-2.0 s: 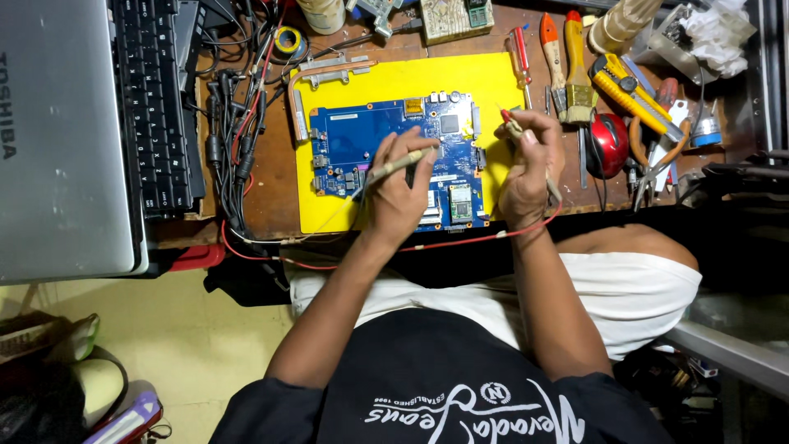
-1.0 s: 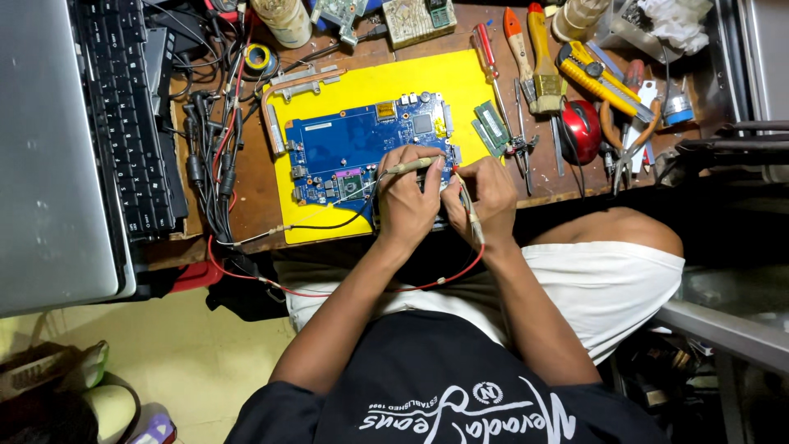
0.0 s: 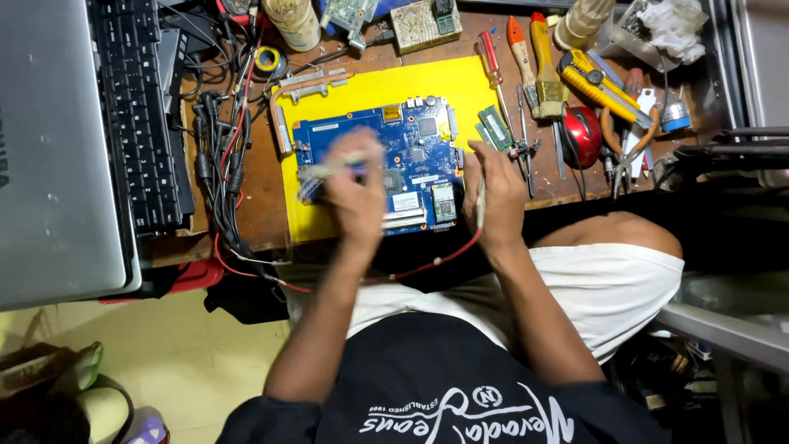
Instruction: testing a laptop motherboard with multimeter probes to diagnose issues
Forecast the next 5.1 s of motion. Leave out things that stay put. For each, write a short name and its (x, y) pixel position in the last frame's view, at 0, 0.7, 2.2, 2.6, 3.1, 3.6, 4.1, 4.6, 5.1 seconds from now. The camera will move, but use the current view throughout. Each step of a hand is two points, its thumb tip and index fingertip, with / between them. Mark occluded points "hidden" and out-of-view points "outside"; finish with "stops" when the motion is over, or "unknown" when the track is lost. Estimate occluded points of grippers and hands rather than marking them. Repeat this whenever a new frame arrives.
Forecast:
blue laptop motherboard: (382, 163) (372, 151) (392, 155) stops
multimeter probe with black lead: (330, 168) (252, 156) (327, 210) (336, 216) (335, 215) (339, 213) (341, 213) (359, 206) (370, 207)
multimeter probe with red lead: (481, 197) (461, 205) (437, 236) (433, 236) (458, 237) (461, 220) (468, 202) (479, 231) (456, 231)
left hand: (376, 150)/(379, 147) (287, 139)/(287, 140) (343, 198)/(362, 171) (354, 198)/(367, 175) (356, 195)/(368, 176) (359, 195)/(370, 176) (364, 195)/(373, 176) (393, 195)/(398, 184) (404, 202)/(404, 193)
right hand: (470, 159)/(473, 149) (449, 159)/(454, 125) (405, 210)/(408, 192) (402, 215)/(403, 193) (436, 205)/(431, 205) (444, 190)/(448, 179) (449, 186)/(467, 161) (447, 199)/(432, 177) (416, 206)/(422, 200)

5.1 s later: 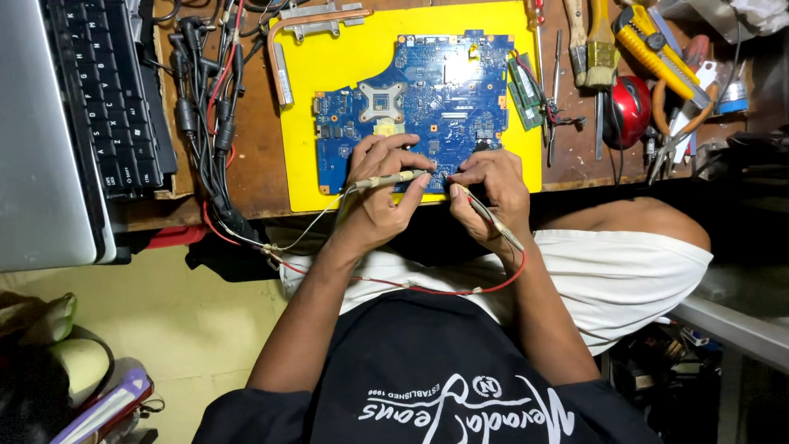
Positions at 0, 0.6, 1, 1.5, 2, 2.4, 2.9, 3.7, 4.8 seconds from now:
multimeter probe with black lead: (388, 180) (393, 183) (393, 183) (396, 180) (401, 173) (402, 173) (404, 170) (411, 175) (415, 177)
left hand: (428, 177)/(430, 167) (433, 172)/(431, 168) (434, 171)/(431, 171) (437, 170)/(431, 171) (440, 169)/(436, 164) (442, 170)/(437, 167) (444, 169)/(441, 165) (457, 164)/(457, 154) (458, 162)/(459, 160)
right hand: (445, 184)/(451, 177) (444, 177)/(448, 177) (443, 177)/(448, 177) (442, 177)/(448, 177) (449, 180)/(456, 181) (447, 179)/(454, 180) (454, 176)/(460, 179) (465, 167)/(471, 174) (463, 168)/(470, 176)

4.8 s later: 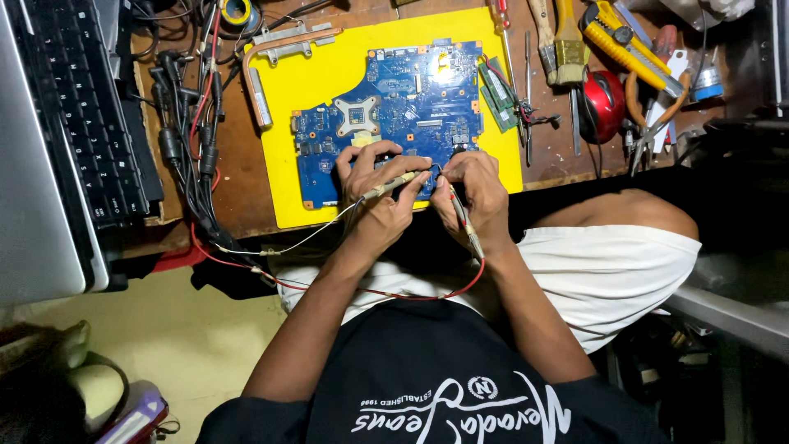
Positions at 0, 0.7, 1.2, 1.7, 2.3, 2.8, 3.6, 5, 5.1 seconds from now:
multimeter probe with black lead: (390, 186) (369, 182) (367, 187) (372, 195) (375, 201) (375, 196) stops
multimeter probe with red lead: (464, 221) (482, 223) (476, 227) (473, 227) (475, 225) (469, 228) (467, 226) (485, 223) (482, 225)
left hand: (431, 169)/(431, 167) (411, 176)/(412, 170) (407, 187)/(404, 188) stops
right hand: (437, 174)/(445, 182) (440, 181)/(446, 186) (425, 196)/(432, 198) (423, 194)/(431, 198) (423, 192)/(431, 195) (418, 193)/(428, 199) (419, 190)/(428, 196) (430, 193)/(438, 199) (429, 196)/(439, 202)

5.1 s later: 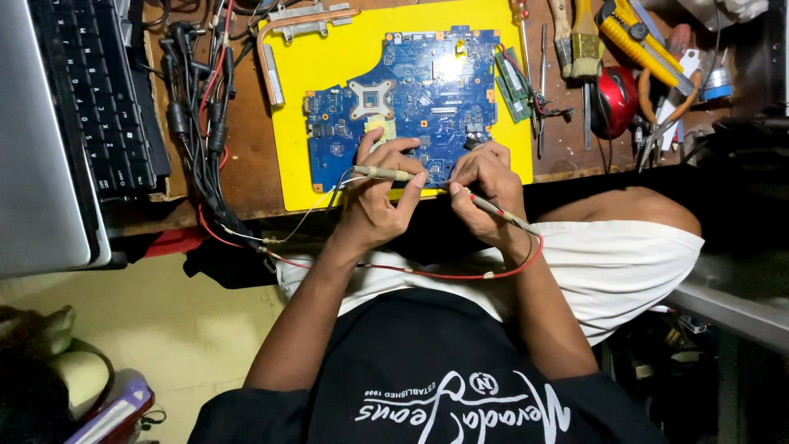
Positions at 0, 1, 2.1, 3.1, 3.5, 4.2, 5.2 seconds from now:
multimeter probe with black lead: (387, 174) (394, 177) (401, 181) (400, 179) (369, 156) (357, 99) (363, 98)
multimeter probe with red lead: (498, 211) (496, 214) (490, 215) (489, 218) (494, 207) (452, 122) (449, 121)
left hand: (425, 171)/(419, 176) (433, 173)/(428, 174) (438, 173)/(429, 178) (439, 172)/(429, 178) (418, 152)/(415, 151) (392, 93)/(389, 85) (395, 88)/(393, 85)
right hand: (446, 180)/(455, 186) (446, 178)/(458, 188) (443, 179)/(453, 189) (442, 178)/(453, 189) (448, 157)/(451, 155) (415, 97)/(422, 93) (411, 97)/(417, 94)

